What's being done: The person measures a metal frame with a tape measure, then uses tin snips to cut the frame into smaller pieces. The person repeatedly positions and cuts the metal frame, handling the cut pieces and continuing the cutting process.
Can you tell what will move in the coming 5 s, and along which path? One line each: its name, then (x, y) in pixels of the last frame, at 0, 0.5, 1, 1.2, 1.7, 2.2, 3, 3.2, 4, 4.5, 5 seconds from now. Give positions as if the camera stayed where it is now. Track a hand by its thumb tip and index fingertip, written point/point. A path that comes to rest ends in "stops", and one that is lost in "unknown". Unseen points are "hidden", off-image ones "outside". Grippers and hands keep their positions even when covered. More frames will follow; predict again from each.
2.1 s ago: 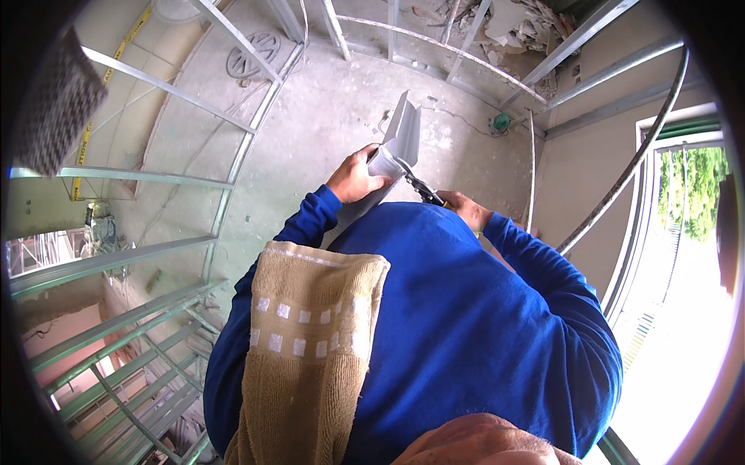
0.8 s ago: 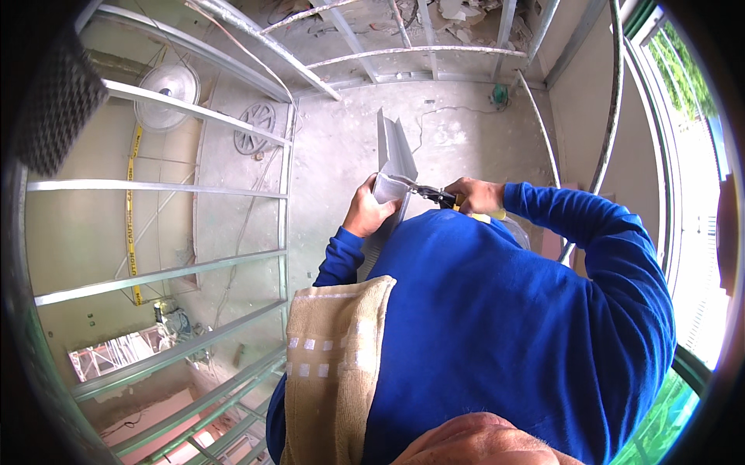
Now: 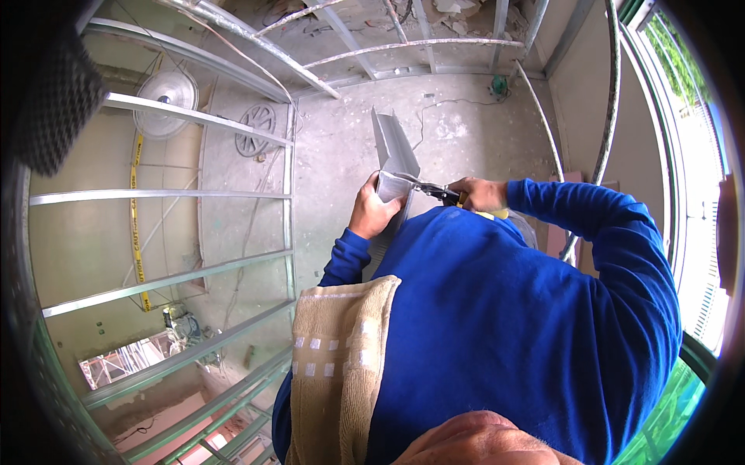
yellow-handled tin snips: (447, 196) (448, 196) (449, 196) (449, 196) (455, 200) (461, 205) (460, 201) (462, 200) (456, 187) (481, 176) (492, 177)
short metal channel piece: (393, 143) (400, 141) (402, 136) (403, 130) (407, 143) (420, 147) (414, 151) (409, 149) (415, 149) (419, 155) (419, 155)
long metal channel: (384, 228) (383, 234) (384, 232) (385, 231) (390, 235) (396, 237) (398, 238) (395, 237) (395, 230) (380, 239) (328, 350)
left hand: (402, 196)/(395, 178) (401, 197)/(398, 180) (405, 198)/(400, 180) (406, 197)/(401, 179) (411, 198)/(404, 182) (418, 202)/(413, 185) (421, 205)/(420, 188) (422, 206)/(422, 189) (417, 195)/(424, 183) (380, 198)/(374, 197) (326, 261)/(327, 264)
right hand: (464, 215)/(451, 206) (470, 216)/(449, 206) (470, 213)/(456, 207) (463, 215)/(454, 207) (469, 218)/(460, 210) (480, 223)/(463, 217) (471, 218)/(467, 208) (472, 218)/(470, 207) (465, 203)/(463, 192) (478, 186)/(474, 186) (488, 177)/(486, 183)

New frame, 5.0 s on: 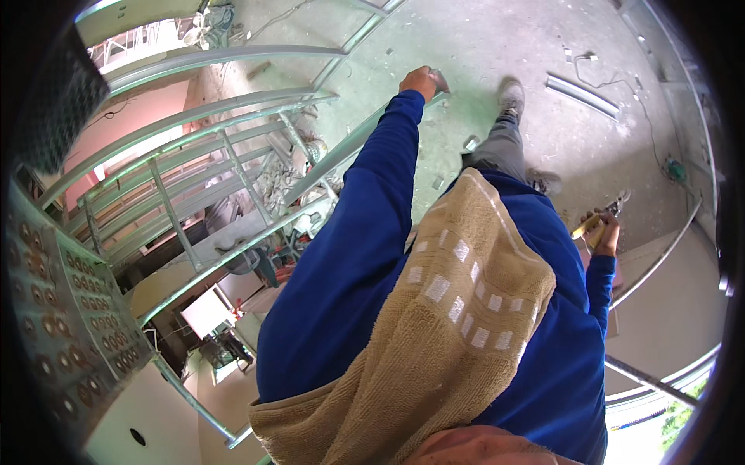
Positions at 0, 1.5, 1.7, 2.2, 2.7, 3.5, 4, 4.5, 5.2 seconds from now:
yellow-handled tin snips: (603, 215) (602, 165) (612, 147) (588, 155) (638, 180) (635, 234) (633, 251) (623, 249) (606, 251)
short metal channel piece: (582, 96) (582, 96) (568, 93) (568, 79) (603, 33) (642, 157) (643, 161) (631, 164) (608, 184)
left hand: (430, 74)/(427, 75) (560, 103)/(559, 118) (556, 93)/(554, 103) (536, 68)/(539, 72) outside (670, 184)/(660, 146) (661, 193)/(660, 162) (648, 188)/(645, 158) (637, 211)/(639, 187)
right hand: (602, 212)/(595, 207) (601, 161)/(589, 161) (617, 143)/(599, 146) (580, 148)/(578, 150) (631, 166)/(632, 166) (605, 238)/(641, 223) (602, 268)/(640, 240) (594, 266)/(631, 239) (582, 266)/(600, 245)

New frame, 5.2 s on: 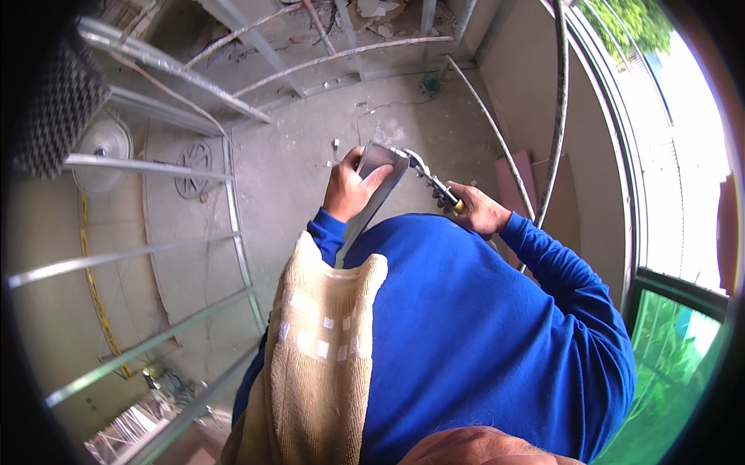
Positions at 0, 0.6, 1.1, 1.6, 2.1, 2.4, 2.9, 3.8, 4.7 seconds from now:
yellow-handled tin snips: (445, 193) (440, 175) (435, 173) (423, 171) (422, 176) (424, 175) (431, 172) (448, 131) (455, 124)
short metal channel piece: (372, 195) (318, 186) (307, 180) (311, 184) (298, 194) (305, 186) (338, 159) (401, 146) (399, 167)
left hand: (390, 168)/(377, 161) (306, 130)/(325, 143) (299, 120)/(313, 144) (304, 128)/(323, 146) (297, 138)/(315, 153) (312, 130)/(324, 136) (368, 118)/(352, 112) (410, 131)/(389, 125) (351, 171)/(385, 197)
right hand: (454, 222)/(440, 199) (459, 211)/(436, 188) (454, 210)/(432, 188) (441, 207)/(419, 175) (443, 210)/(420, 182) (441, 214)/(420, 185) (444, 213)/(427, 185) (418, 155)/(426, 138) (431, 150)/(436, 128)

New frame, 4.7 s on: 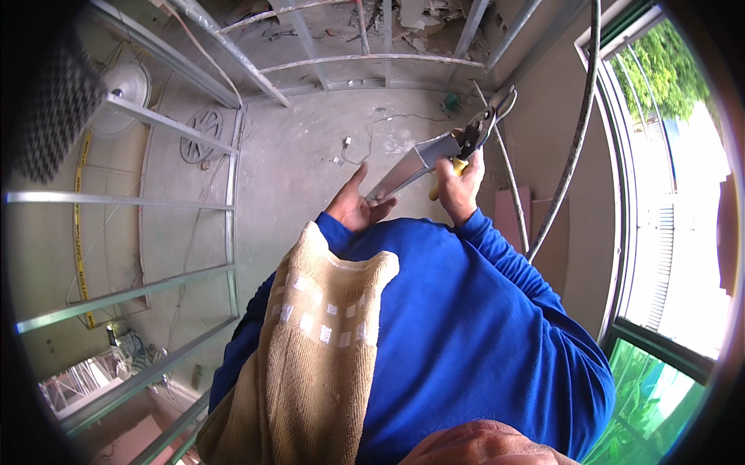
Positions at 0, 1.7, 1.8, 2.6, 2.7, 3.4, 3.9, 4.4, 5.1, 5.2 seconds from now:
yellow-handled tin snips: (471, 138) (465, 163) (462, 157) (402, 125) (421, 118) (444, 184) (443, 168) (443, 157) (468, 124) (469, 123)
short metal channel piece: (407, 170) (364, 98) (366, 104) (376, 136) (376, 115) (371, 150) (377, 148) (401, 147) (430, 116) (431, 116)
left hand: (360, 164)/(387, 197) (354, 117)/(362, 94) (354, 124)/(367, 102) (412, 85)/(406, 68) (416, 76)/(406, 54) (412, 156)/(398, 97) (407, 163)/(405, 99) (421, 182)/(427, 127) (400, 141)/(404, 115) (410, 134)/(416, 131)
right hand: (444, 158)/(453, 138) (446, 197)/(447, 165) (441, 188)/(444, 155) (373, 153)/(381, 126) (387, 143)/(400, 112) (438, 212)/(442, 174) (433, 208)/(433, 179) (435, 156)/(422, 167) (437, 141)/(450, 130) (437, 140)/(452, 130)

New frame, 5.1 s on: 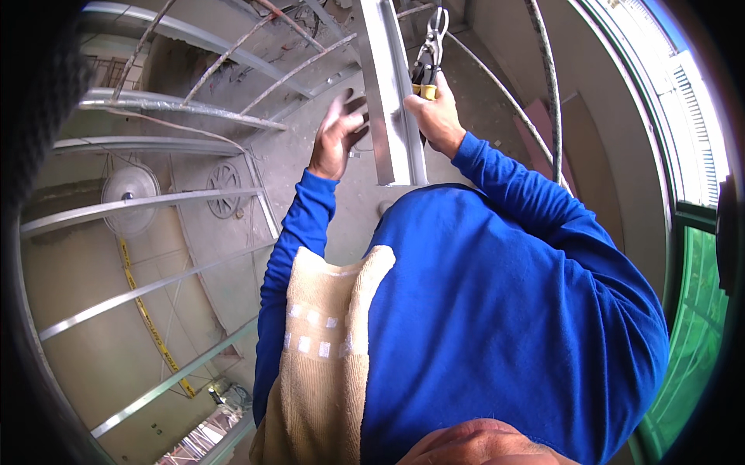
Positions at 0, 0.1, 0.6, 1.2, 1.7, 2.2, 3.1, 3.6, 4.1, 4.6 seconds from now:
yellow-handled tin snips: (427, 67) (427, 65) (428, 60) (426, 55) (427, 94) (425, 107) (428, 72) (430, 66) (464, 94) (448, 137)
short metal channel piece: (388, 79) (386, 79) (386, 79) (352, 73) (281, 82) (276, 70) (379, 135) (380, 179) (319, 159) (367, 132)
left hand: (365, 117)/(362, 91) (369, 107)/(381, 100) (396, 111)/(402, 101) (369, 100)/(379, 94) (301, 77)/(312, 75) (296, 89)/(307, 65) (378, 159)/(365, 156) (376, 166)/(412, 155) (368, 138)/(355, 101) (382, 147)/(360, 115)
right hand: (406, 98)/(415, 82) (405, 97)/(416, 81) (408, 93)/(418, 66) (403, 90)/(416, 56) (424, 128)/(422, 86) (421, 143)/(415, 105) (423, 108)/(416, 89) (425, 77)/(415, 89) (458, 129)/(457, 103) (450, 164)/(444, 129)

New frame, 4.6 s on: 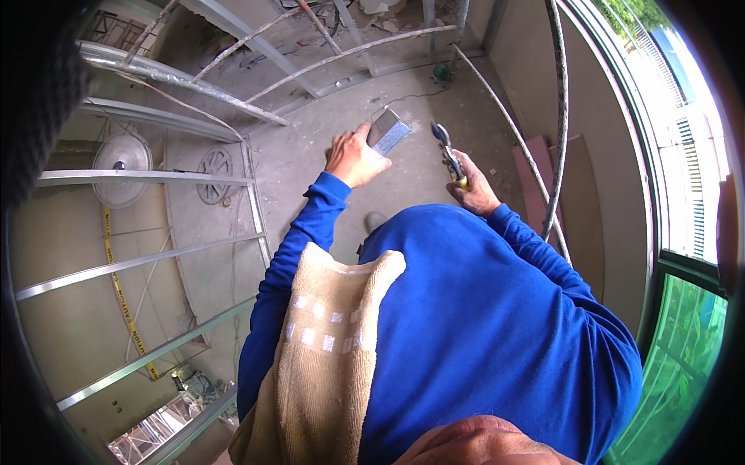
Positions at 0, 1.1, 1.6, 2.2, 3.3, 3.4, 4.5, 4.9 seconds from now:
yellow-handled tin snips: (452, 162) (443, 171) (445, 172) (445, 175) (445, 180) (446, 181) (468, 188) (468, 190)
short metal channel piece: (375, 144) (372, 171) (376, 166) (379, 163) (382, 171) (383, 171) (394, 196) (398, 196)
left hand: (387, 162)/(370, 126) (396, 178)/(390, 150) (392, 173)/(388, 146) (388, 169)/(398, 121) (390, 177)/(396, 131) (392, 180)/(398, 138) (414, 160)/(398, 165) (417, 163)/(400, 166)
right hand: (449, 188)/(448, 153) (452, 197)/(438, 163) (452, 199)/(451, 180) (453, 201)/(446, 184) (452, 203)/(452, 190) (452, 205)/(448, 189) (473, 216)/(466, 189) (472, 217)/(463, 191)

